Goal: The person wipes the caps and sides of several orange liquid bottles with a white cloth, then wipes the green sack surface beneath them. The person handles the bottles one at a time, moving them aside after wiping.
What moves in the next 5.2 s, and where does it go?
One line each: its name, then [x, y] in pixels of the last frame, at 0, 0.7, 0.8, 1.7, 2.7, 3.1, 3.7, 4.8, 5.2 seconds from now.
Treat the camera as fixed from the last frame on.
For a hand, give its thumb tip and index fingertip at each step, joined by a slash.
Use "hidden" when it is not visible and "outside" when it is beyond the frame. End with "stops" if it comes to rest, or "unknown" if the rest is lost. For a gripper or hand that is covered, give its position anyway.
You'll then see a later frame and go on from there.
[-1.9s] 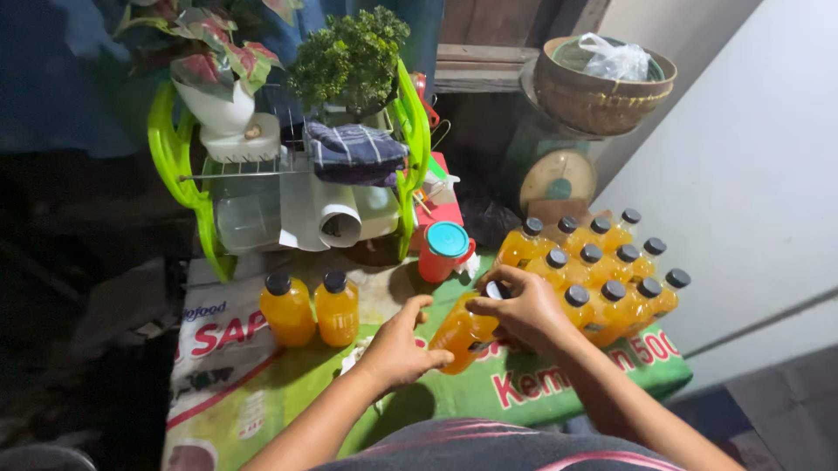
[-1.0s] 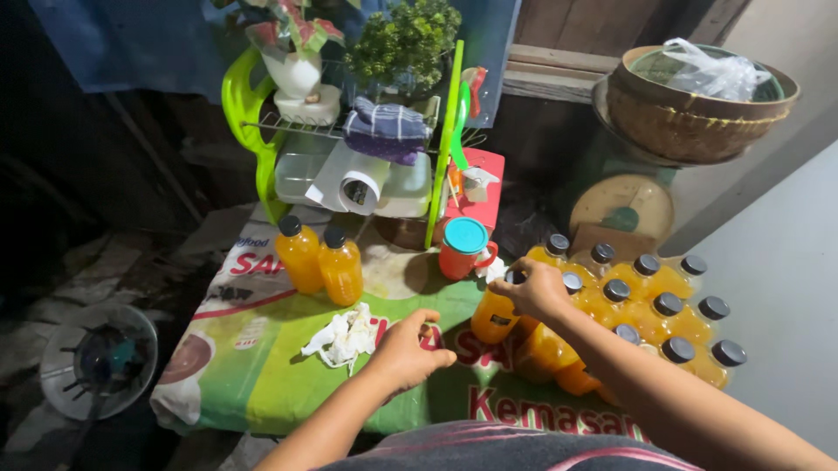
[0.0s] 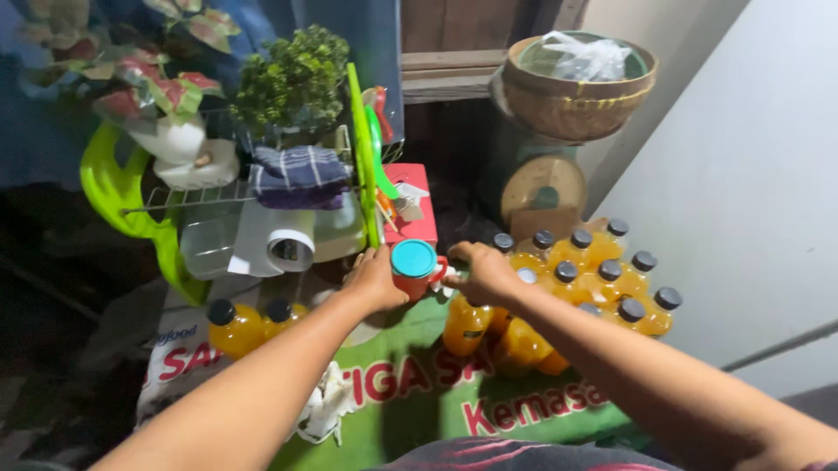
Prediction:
orange juice bottle with black cap: [467, 322] [467, 322] [467, 322] [467, 322] [467, 322] [467, 322] [467, 322] [456, 296] [447, 274]
red mug with teal lid: [414, 268] [413, 269] [413, 268] [360, 274] stops
crumpled white tissue: [445, 279] [445, 279] [445, 279] [445, 279] [445, 279] [445, 279] [369, 320] [349, 331] [349, 331]
left hand: [405, 300]/[384, 249] [414, 273]/[388, 253] [415, 270]/[392, 256] [366, 285]/[335, 276] [393, 318]/[377, 298] [390, 343]/[370, 326] [387, 355]/[366, 339] [457, 301]/[448, 279] [448, 275]/[443, 252]
right hand: [444, 281]/[452, 252] [436, 279]/[434, 246] [433, 281]/[430, 249] [384, 289]/[374, 259] [434, 313]/[439, 304] [392, 310]/[386, 302] [381, 316]/[379, 310] [456, 282]/[454, 263] [449, 258]/[448, 242]

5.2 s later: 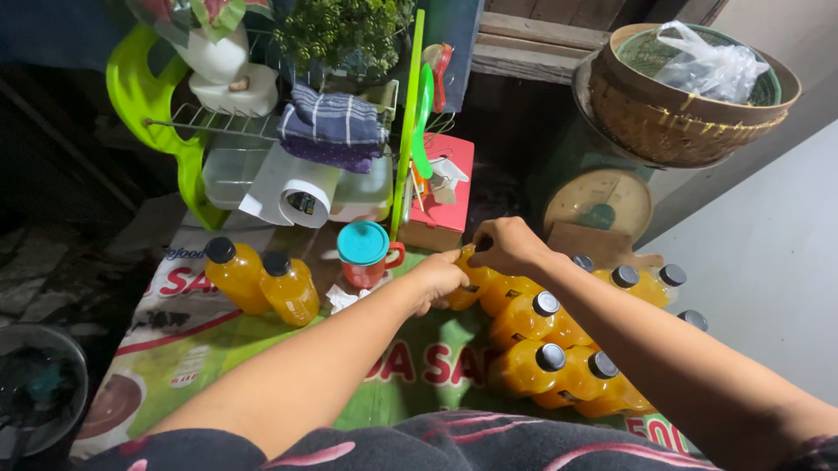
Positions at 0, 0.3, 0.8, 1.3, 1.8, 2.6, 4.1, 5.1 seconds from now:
orange juice bottle with black cap: [289, 288] [289, 288] [289, 288] [289, 288] [289, 288] [255, 307] [230, 351] [228, 353]
stained white wiping cloth: [294, 360] [294, 360] [294, 360] [294, 360] [294, 360] [294, 360] [250, 292] [273, 333]
left hand: [467, 281]/[470, 252] [468, 281]/[467, 252] [467, 285]/[467, 253] [451, 298]/[443, 275] [280, 331]/[276, 321] [252, 348]/[219, 269] [226, 354]/[222, 309] [209, 386]/[226, 316]
right hand: [473, 264]/[478, 244] [473, 262]/[477, 243] [472, 264]/[475, 245] [468, 263]/[472, 234] [346, 317]/[359, 285] [211, 284]/[234, 266] [248, 275]/[245, 269] [268, 281]/[246, 288]

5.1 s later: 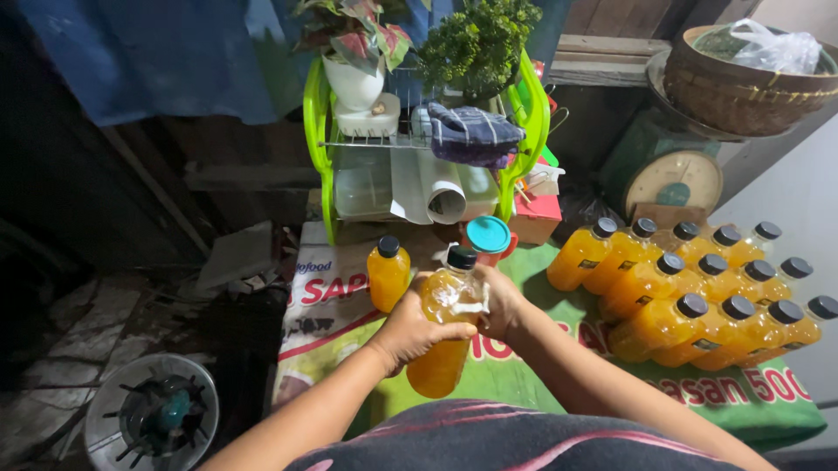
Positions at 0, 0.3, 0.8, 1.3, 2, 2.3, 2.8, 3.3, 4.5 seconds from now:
orange juice bottle with black cap: [445, 321] [445, 303] [444, 276] [459, 275] [435, 290] [437, 286] [439, 285] [449, 286] [435, 276]
stained white wiping cloth: [474, 301] [483, 318] [478, 330] [474, 342] [455, 235] [462, 272] [468, 259] [478, 331] [476, 232]
left hand: [472, 333]/[455, 284] [475, 311]/[447, 266] [473, 287]/[441, 234] [478, 302]/[453, 225] [469, 304]/[431, 258] [463, 303]/[430, 251] [458, 307]/[437, 252] [471, 310]/[451, 248] [464, 293]/[428, 241]
right hand: [458, 261]/[439, 270] [458, 276]/[438, 278] [463, 266]/[447, 265] [469, 285]/[436, 299] [473, 217]/[450, 238] [463, 261]/[445, 262] [483, 238]/[464, 254] [460, 294]/[441, 295] [484, 222]/[459, 231]

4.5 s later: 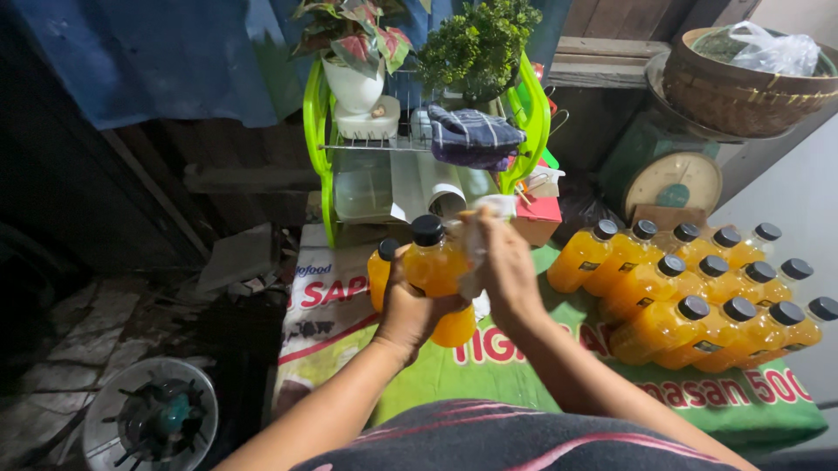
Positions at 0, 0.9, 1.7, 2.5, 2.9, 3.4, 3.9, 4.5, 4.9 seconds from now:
orange juice bottle with black cap: [439, 280] [439, 280] [452, 274] [445, 293] [443, 292] [459, 273] [453, 279] [454, 286] [430, 304]
stained white wiping cloth: [479, 235] [477, 249] [483, 331] [476, 230] [482, 267] [483, 328] [479, 346] [478, 352] [501, 253]
left hand: [468, 298]/[432, 245] [460, 304]/[442, 246] [471, 279]/[434, 226] [476, 308]/[451, 251] [471, 298]/[448, 255] [487, 278]/[467, 226] [482, 286]/[459, 234] [485, 293]/[467, 238] [459, 306]/[437, 264]
right hand: [488, 226]/[463, 235] [475, 255]/[457, 255] [486, 276]/[460, 275] [468, 225]/[441, 244] [474, 274]/[457, 283] [484, 278]/[449, 284] [473, 288]/[454, 310] [459, 306]/[449, 325] [474, 270]/[474, 283]

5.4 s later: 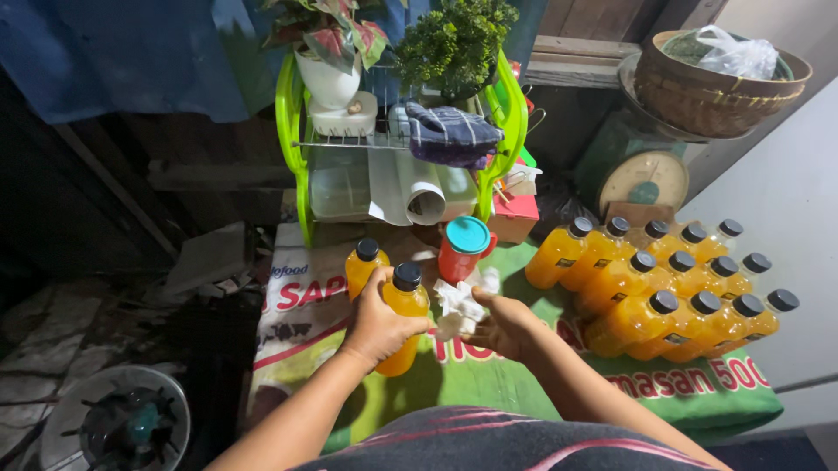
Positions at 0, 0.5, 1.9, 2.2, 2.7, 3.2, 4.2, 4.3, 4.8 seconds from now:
orange juice bottle with black cap: [402, 318] [425, 321] [560, 282] [558, 285] [556, 286] [558, 280] [565, 278] stops
stained white wiping cloth: [457, 318] [446, 310] [446, 310] [446, 310] [446, 310] [446, 310] [446, 310] [446, 310] [430, 304]
left hand: [432, 321]/[406, 281] [450, 338]/[428, 281] [468, 374]/[400, 318] [467, 383]/[397, 321] [469, 382]/[397, 323] [471, 377]/[400, 320] [472, 374]/[402, 318] [462, 363]/[397, 320] [390, 265]/[328, 241]
right hand: [475, 289]/[472, 306] [425, 311]/[431, 286] [579, 271]/[579, 249] [591, 272]/[577, 254] [569, 265]/[583, 249] [579, 265]/[579, 244] [575, 278]/[572, 251] [566, 283]/[564, 258] [434, 316]/[439, 275]

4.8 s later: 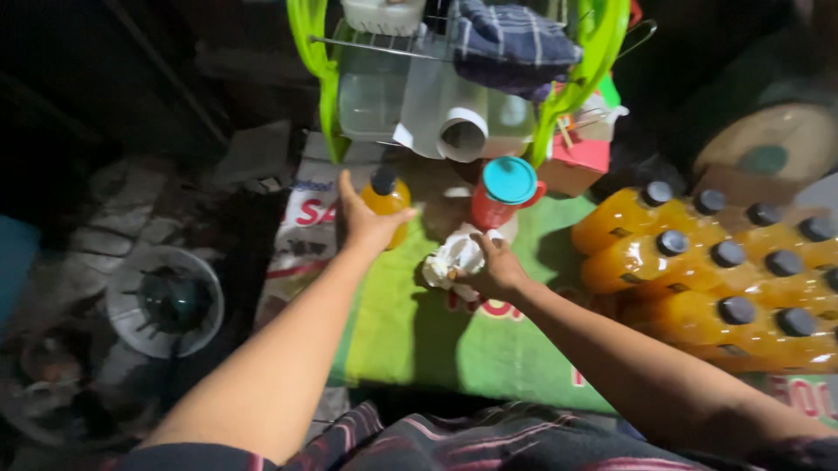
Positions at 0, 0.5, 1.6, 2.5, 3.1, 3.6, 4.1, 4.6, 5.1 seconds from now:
orange juice bottle with black cap: [385, 207] [386, 201] [398, 286] [347, 297] [354, 269] [360, 263] [376, 283] [370, 276] [380, 276]
stained white wiping cloth: [448, 266] [455, 281] hidden [410, 330] [458, 262] [422, 311] [423, 337] [462, 299] [430, 212]
left hand: [410, 209]/[341, 168] [414, 214]/[372, 180] [420, 311]/[409, 248] [355, 334]/[398, 236] [401, 285]/[367, 210] [400, 293]/[388, 202] [395, 310]/[399, 200] [405, 245]/[370, 205] [416, 287]/[402, 220]
right hand: [452, 278]/[470, 229] [453, 303]/[447, 289] [447, 242]/[434, 241] [424, 269]/[383, 269] [449, 255]/[437, 264] [424, 238]/[410, 230] [449, 262]/[412, 254] [465, 257]/[451, 251] [449, 195]/[420, 204]

